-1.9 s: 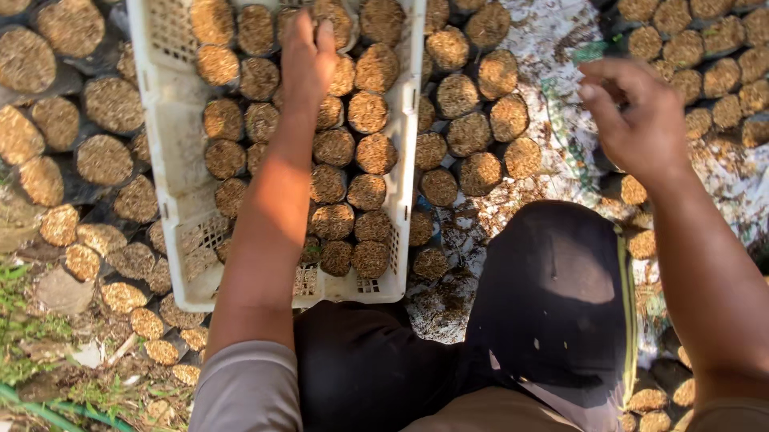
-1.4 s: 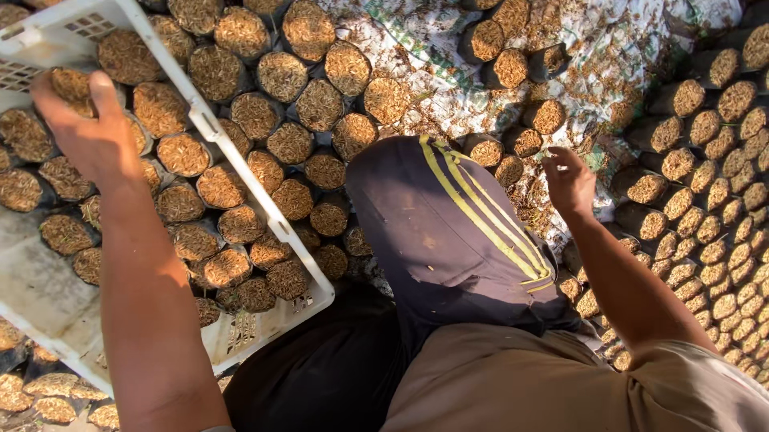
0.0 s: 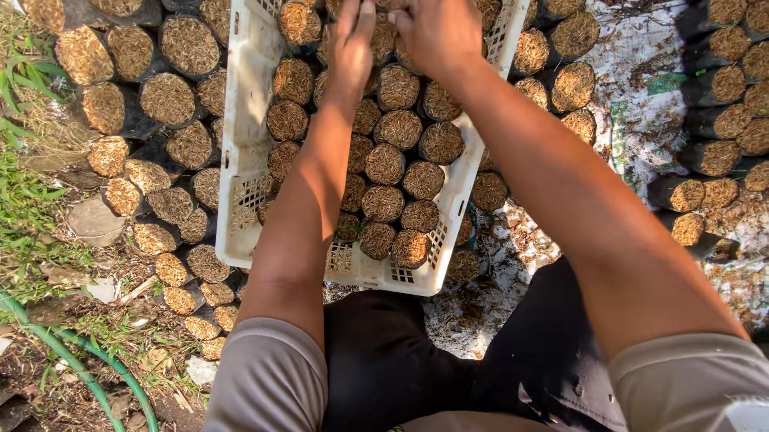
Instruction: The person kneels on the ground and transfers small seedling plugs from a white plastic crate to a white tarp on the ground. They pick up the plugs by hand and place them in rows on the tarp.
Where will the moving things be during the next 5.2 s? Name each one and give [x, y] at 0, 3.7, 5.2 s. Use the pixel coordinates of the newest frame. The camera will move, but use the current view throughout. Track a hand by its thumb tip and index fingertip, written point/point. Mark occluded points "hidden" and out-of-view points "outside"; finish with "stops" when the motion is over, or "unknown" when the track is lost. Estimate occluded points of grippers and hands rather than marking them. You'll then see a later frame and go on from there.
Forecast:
left hand: [361, 9]/outside [253, 45]/[275, 28] [299, 58]/[276, 42]
right hand: [392, 10]/[401, 4] [674, 229]/[670, 227] unknown

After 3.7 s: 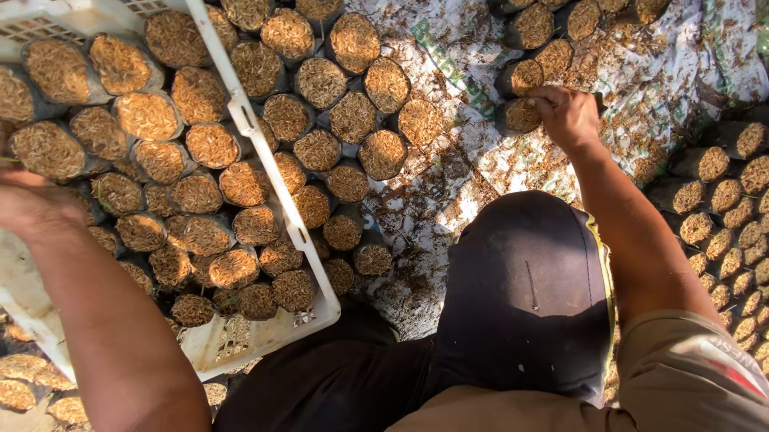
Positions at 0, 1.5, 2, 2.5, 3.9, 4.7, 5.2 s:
soil-filled black seedling bag: hidden hidden hidden hidden [626, 8] [84, 211] [86, 202]
soil-filled black seedling bag: hidden hidden hidden hidden [573, 60] [76, 248] [75, 286]
left hand: outside [2, 169]/outside unknown

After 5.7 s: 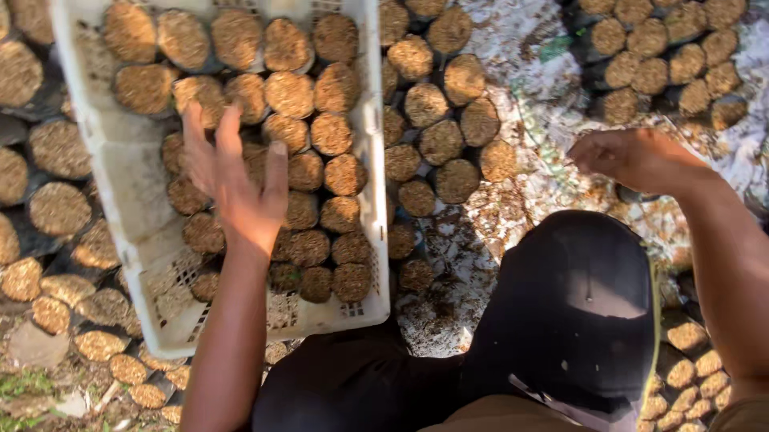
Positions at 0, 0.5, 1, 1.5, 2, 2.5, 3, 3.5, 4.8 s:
soil-filled black seedling bag: [618, 106] [618, 106] [618, 106] [608, 108] [442, 163] [264, 236] [265, 240] hidden hidden
soil-filled black seedling bag: [650, 76] [650, 76] [650, 76] [639, 79] [424, 101] [247, 205] [260, 193] [260, 193] hidden
left hand: [279, 150]/[237, 112] [407, 153]/[388, 114] [404, 176]/[365, 128] [404, 174]/[365, 130] [321, 160]/[301, 121] [258, 225]/[220, 202] [269, 226]/[223, 196] [267, 219]/[240, 184] [493, 160]/[493, 145]
right hand: [579, 169]/[577, 155] [616, 100]/[628, 95] [621, 103]/[624, 99] [619, 103]/[616, 105] [460, 129]/[459, 123] [269, 220]/[265, 217] [240, 151]/[200, 166] [527, 46]/[510, 28] [711, 94]/[718, 90]

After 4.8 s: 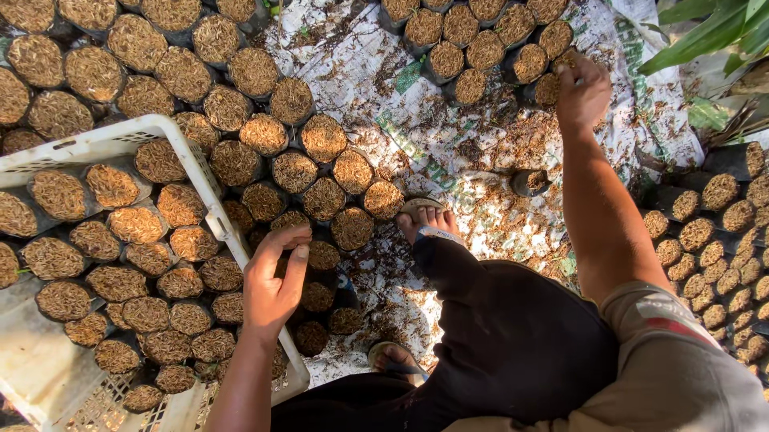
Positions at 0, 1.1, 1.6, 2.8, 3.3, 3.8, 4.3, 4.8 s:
soil-filled black seedling bag: [567, 62] [569, 67] [568, 66] [312, 141] [320, 160] [41, 405] [58, 358] [88, 378]
soil-filled black seedling bag: [544, 90] [544, 94] [544, 94] [339, 175] [344, 197] [116, 415] [96, 385] hidden
soil-filled black seedling bag: [554, 38] [554, 38] [554, 38] [554, 38] [545, 21] [447, 112] [311, 238] [109, 425]
soil-filled black seedling bag: [529, 62] [529, 62] [529, 62] [529, 62] [524, 48] [446, 123] [345, 219] [211, 349]
left hand: [305, 249]/[304, 230] [313, 250]/[311, 231] [318, 248]/[316, 227] [323, 177]/[318, 171] [312, 194]/[322, 177] outside [46, 412]/[45, 383] outside
right hand: [565, 69]/[570, 63] [557, 87]/[559, 84] [569, 77]/[560, 83] [497, 80]/[496, 69] [535, 41]/[542, 34] [480, 74]/[480, 66] [462, 102]/[458, 97] [149, 399]/[135, 408]

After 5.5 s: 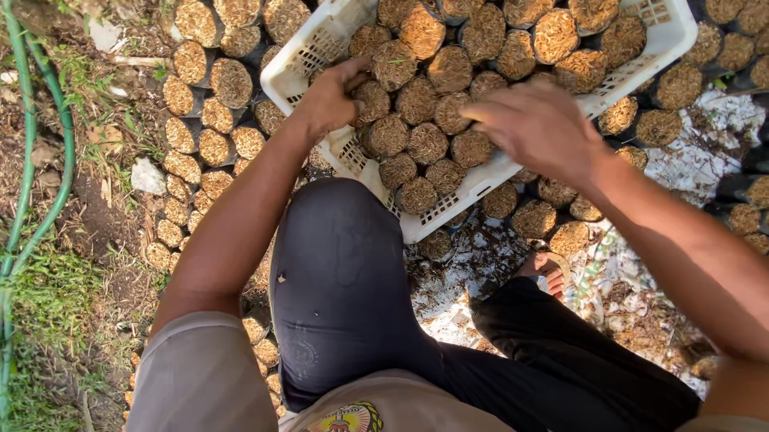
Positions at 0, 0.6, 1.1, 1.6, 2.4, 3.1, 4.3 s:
soil-filled black seedling bag: [761, 313] [761, 313] [761, 313] [754, 302] [407, 123] [371, 108] [362, 143]
soil-filled black seedling bag: [710, 308] [710, 308] [710, 308] [703, 298] [448, 168] [418, 117] [458, 110]
left hand: [361, 107]/[368, 53] [368, 118]/[352, 107] [377, 132]/[373, 130] [391, 128]/[377, 132] [367, 96]/[372, 79] [374, 98]/[377, 74] [376, 142]/[351, 99]
right hand: [482, 124]/[467, 107] outside [738, 327]/[743, 324] [724, 308]/[723, 306] [459, 142]/[447, 139] [390, 71]/[393, 66] [445, 131]/[461, 78]

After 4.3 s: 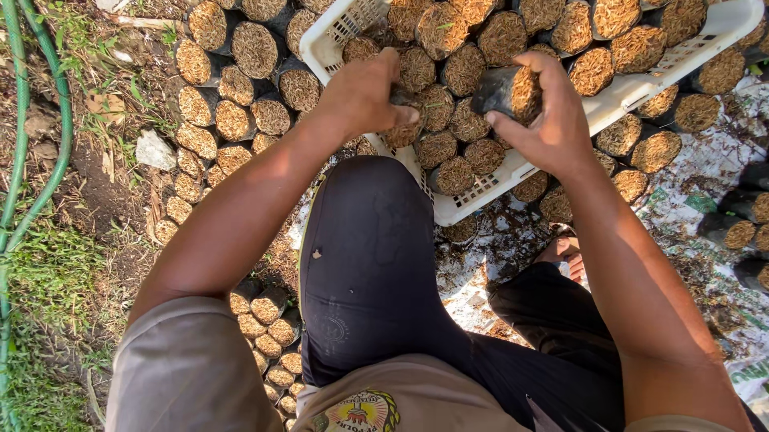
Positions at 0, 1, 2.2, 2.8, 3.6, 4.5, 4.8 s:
soil-filled black seedling bag: [401, 120] [370, 64] [379, 73] hidden hidden hidden hidden
left hand: [412, 120]/[390, 71] [339, 32]/[345, 24] [385, 115]/[374, 53] [388, 123]/[397, 18] [387, 134]/[403, 39] [630, 213]/[620, 194] [648, 257]/[646, 234]
right hand: [490, 116]/[515, 61] [369, 97]/[365, 37] [388, 62]/[387, 53] [454, 24]/outside [428, 48]/[437, 16] [760, 360]/[768, 366] [761, 364]/[757, 365]

